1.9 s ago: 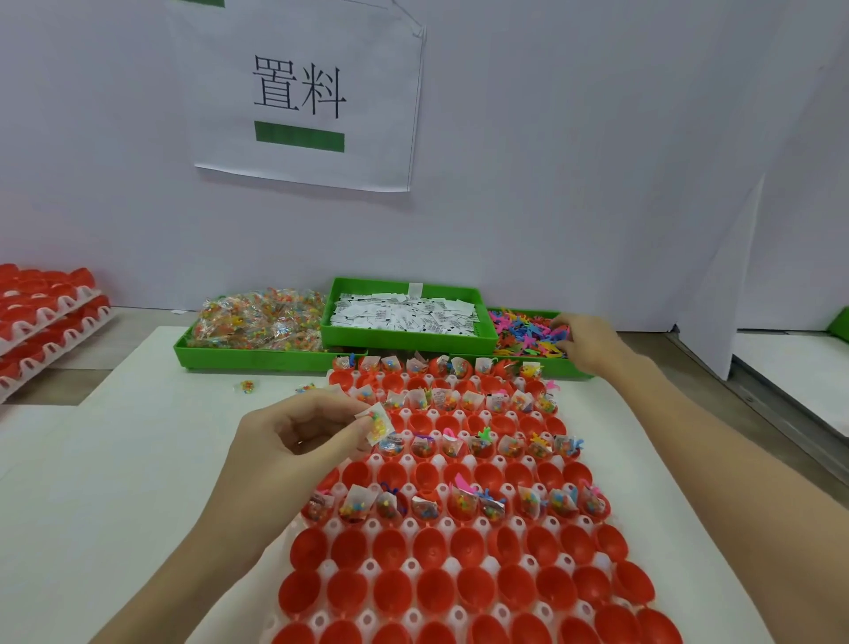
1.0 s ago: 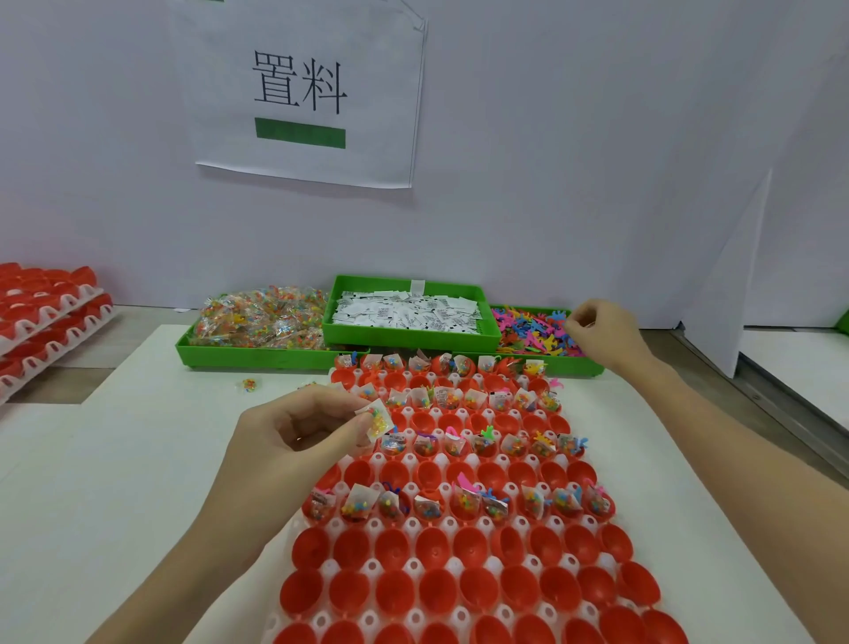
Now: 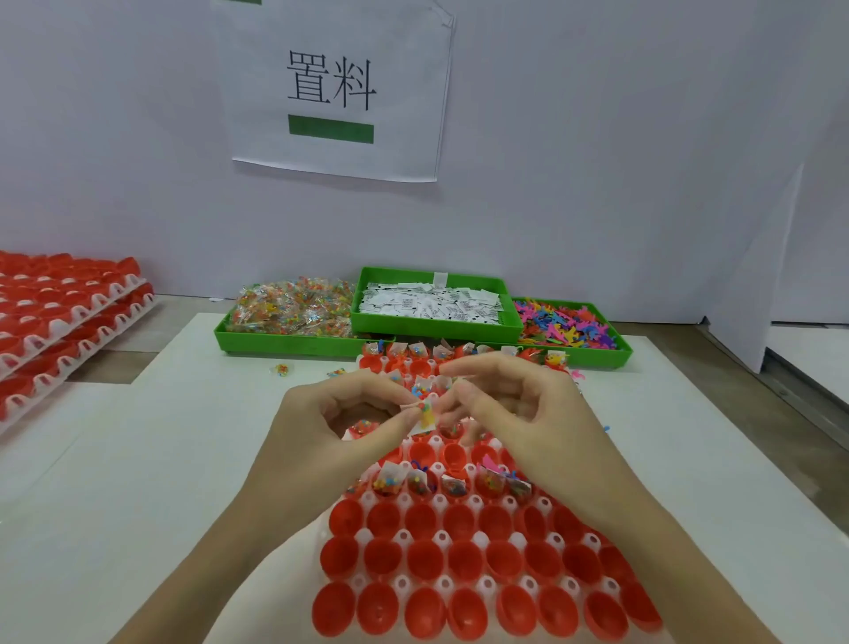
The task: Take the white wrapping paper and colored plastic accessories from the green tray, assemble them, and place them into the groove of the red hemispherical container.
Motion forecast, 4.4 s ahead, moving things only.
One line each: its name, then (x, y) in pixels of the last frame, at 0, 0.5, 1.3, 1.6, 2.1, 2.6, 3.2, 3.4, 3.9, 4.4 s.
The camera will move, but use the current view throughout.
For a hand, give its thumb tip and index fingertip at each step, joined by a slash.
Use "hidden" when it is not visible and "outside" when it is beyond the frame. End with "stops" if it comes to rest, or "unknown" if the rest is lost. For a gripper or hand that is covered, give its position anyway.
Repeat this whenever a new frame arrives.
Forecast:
clear candy packet with white paper: (424, 414) (411, 417) (341, 538) (336, 551) (335, 553) (336, 550) (342, 555) (341, 556) (339, 552) (334, 557)
blue plastic toy: (419, 393) (414, 403) (335, 526) (336, 542) (335, 543) (334, 538) (351, 531) (353, 541) (354, 535) (343, 530)
left hand: (416, 415)/(418, 407) (408, 426)/(404, 358) (336, 550)/(330, 531) (327, 553)/(334, 539) (327, 553)/(333, 545) (329, 550)/(333, 537) (346, 545)/(338, 537) (340, 549)/(336, 538) (343, 549)/(333, 535) (331, 568)/(335, 512)
right hand: (455, 391)/(442, 380) (419, 433)/(420, 406) (335, 559)/(342, 525) (336, 565)/(347, 548) (350, 554)/(343, 550) (343, 550)/(335, 540) (354, 534)/(352, 526) (348, 538)/(345, 524) (358, 524)/(343, 518) (378, 487)/(371, 501)

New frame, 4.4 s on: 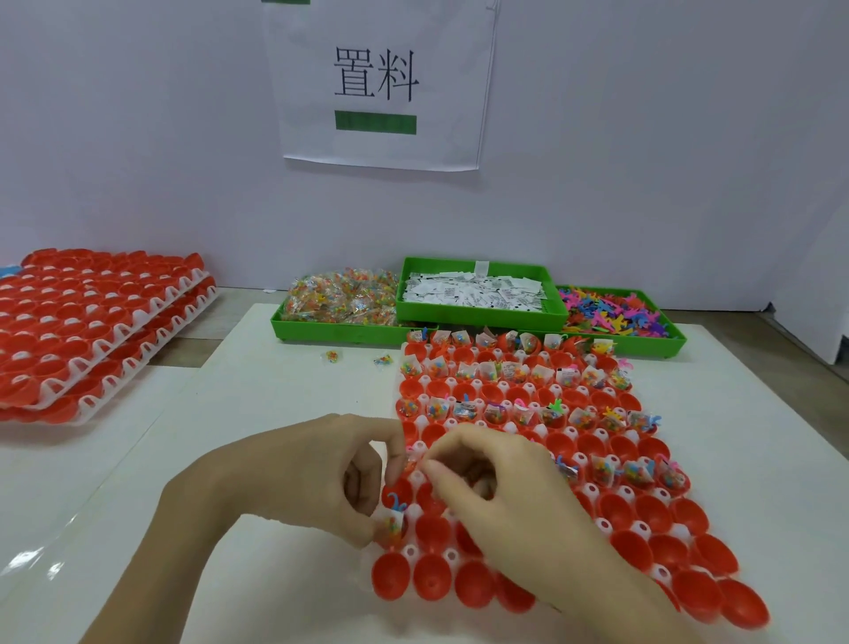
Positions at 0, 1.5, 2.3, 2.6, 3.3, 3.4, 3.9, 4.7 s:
clear candy packet: hidden (423, 379) (408, 362) (402, 360) (458, 396) (466, 415) (473, 433) (455, 413)
white folded paper slip: hidden hidden hidden (500, 299) (483, 370) (475, 396) (470, 416) (451, 404)
left hand: (387, 537)/(390, 486) (403, 373)/(433, 365) (397, 364)/(410, 349) (388, 360)/(401, 348) (448, 394)/(446, 377) (461, 414)/(459, 395) (476, 428)/(467, 394) (450, 416)/(454, 403)
right hand: (429, 465)/(423, 476) (540, 379)/(522, 384) (489, 303)/(497, 297) (492, 304)/(501, 299) (481, 360)/(474, 349) (473, 395)/(472, 387) (477, 422)/(470, 416) (626, 313)/(593, 281)

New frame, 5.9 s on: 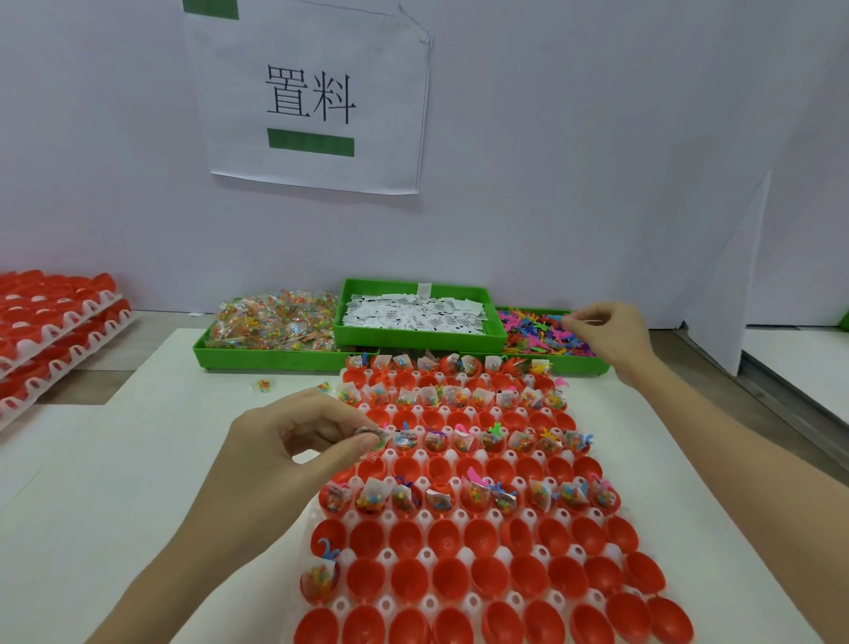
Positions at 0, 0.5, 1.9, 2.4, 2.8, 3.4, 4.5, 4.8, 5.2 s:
clear candy packet: (377, 440) (390, 468) (385, 483) (361, 562) (361, 578) stops
white folded paper slip: (371, 433) (389, 459) (391, 474) (357, 561) (358, 576) hidden hidden hidden hidden
blue plastic toy: (558, 320) (429, 438) hidden hidden hidden hidden hidden hidden hidden
left hand: (372, 446)/(375, 432) (385, 474)/(384, 446) (387, 488)/(391, 454) (364, 549)/(371, 528) (359, 565)/(361, 553) (378, 589)/(359, 573) (390, 385)/(383, 370) (383, 393)/(381, 389) (371, 387)/(382, 384)
right hand: (561, 321)/(568, 323) (436, 420)/(429, 414) (396, 496)/(394, 477) (372, 568)/(373, 552) (369, 584)/(368, 569) (373, 580)/(376, 575) (433, 439)/(415, 440) (420, 365)/(404, 360) (388, 372)/(372, 378)

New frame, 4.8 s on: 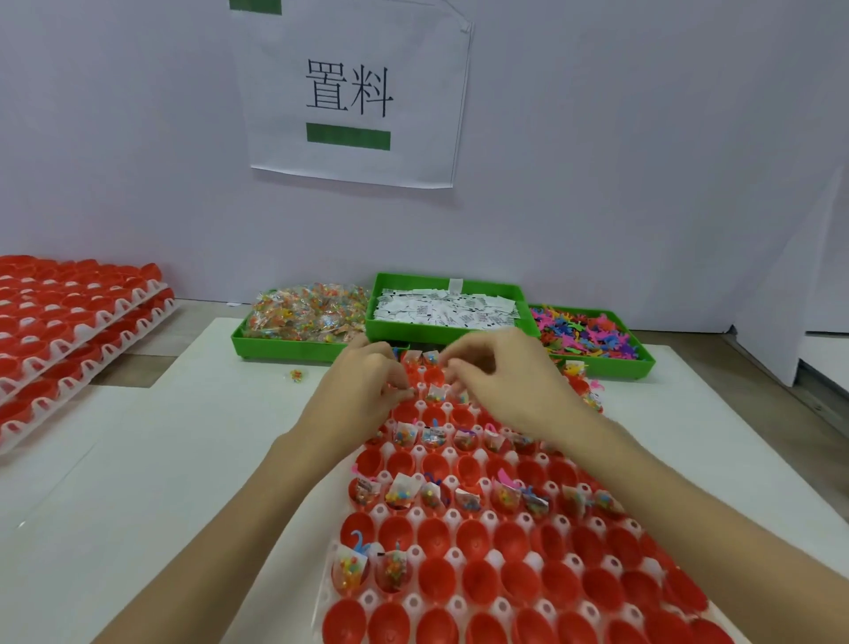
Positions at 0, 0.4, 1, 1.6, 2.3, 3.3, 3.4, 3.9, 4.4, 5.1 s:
clear candy packet: hidden hidden hidden hidden hidden (330, 334) (321, 332) (387, 393) (383, 386) (394, 385)
left hand: (413, 389)/(411, 385) (401, 382)/(412, 379) (405, 384)/(409, 380) (402, 379)/(416, 382) (344, 331)/(353, 319) (324, 339)/(329, 335) (324, 327)/(327, 324) (376, 400)/(371, 392) (375, 385)/(385, 369) (386, 388)/(391, 372)
right hand: (452, 362)/(436, 357) (419, 367)/(403, 373) (415, 375)/(403, 369) (413, 375)/(409, 373) (480, 347)/(462, 356) (540, 370)/(521, 376) (539, 371)/(519, 377) (543, 375)/(525, 381) (484, 309)/(479, 316) (495, 309)/(494, 321)

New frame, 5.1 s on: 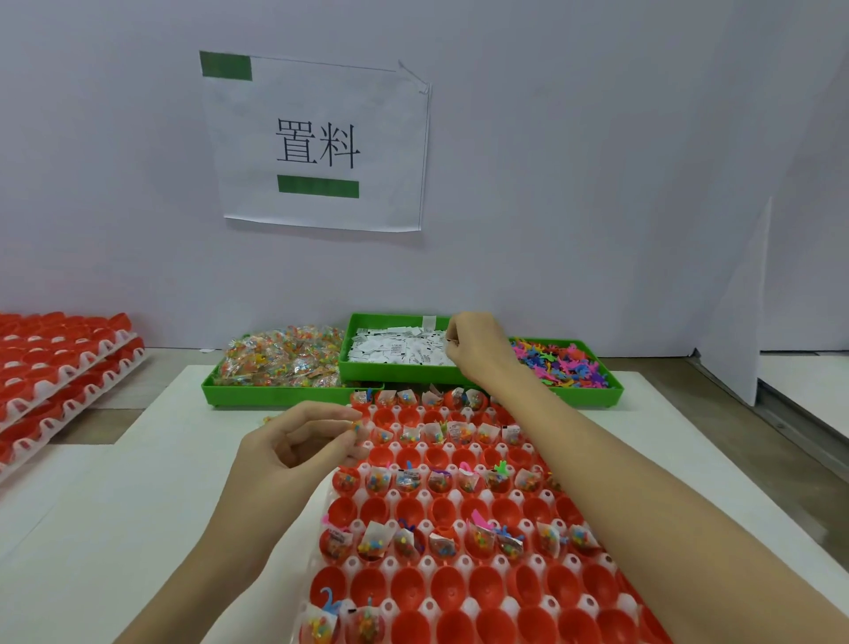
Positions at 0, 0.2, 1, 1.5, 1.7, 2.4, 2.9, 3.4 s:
clear candy packet: (362, 430) (362, 431) (365, 440) (376, 439) (407, 465) (420, 485) (389, 451) (388, 454)
white folded paper slip: hidden hidden (462, 352) (462, 394) (432, 470) (423, 479) (390, 446) (389, 449)
left hand: (354, 434)/(359, 417) (354, 437)/(360, 421) (360, 442)/(366, 428) (376, 447)/(378, 428) (401, 469)/(402, 450) (419, 493)/(420, 469) (386, 461)/(386, 441) (387, 463)/(388, 442)
right hand: (466, 345)/(466, 358) (456, 349)/(462, 356) (460, 354)/(470, 361) (469, 383)/(449, 377) (441, 458)/(427, 450) (499, 412)/(479, 413) (584, 367)/(563, 361) (560, 371)/(567, 364)

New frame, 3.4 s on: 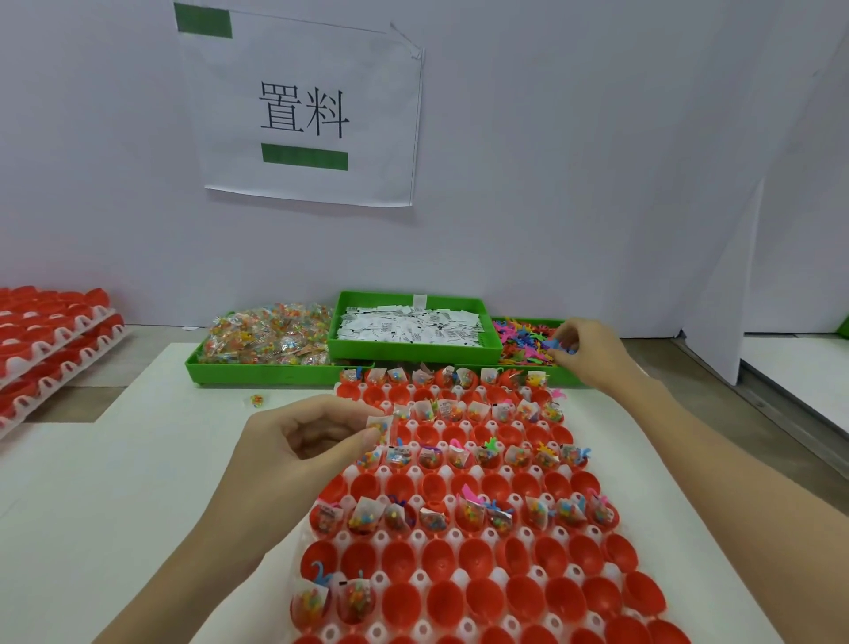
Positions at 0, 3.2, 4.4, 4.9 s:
clear candy packet: (379, 430) (402, 605) stops
blue plastic toy: (554, 345) (410, 587) stops
clear candy packet: hidden hidden (294, 320) (324, 361)
left hand: (379, 438)/(379, 418) (397, 490)/(386, 492) (288, 322)/(290, 319) (315, 358)/(329, 348)
right hand: (550, 350)/(557, 343) (418, 509)/(423, 530) (462, 432)/(459, 474) (470, 426)/(466, 465)

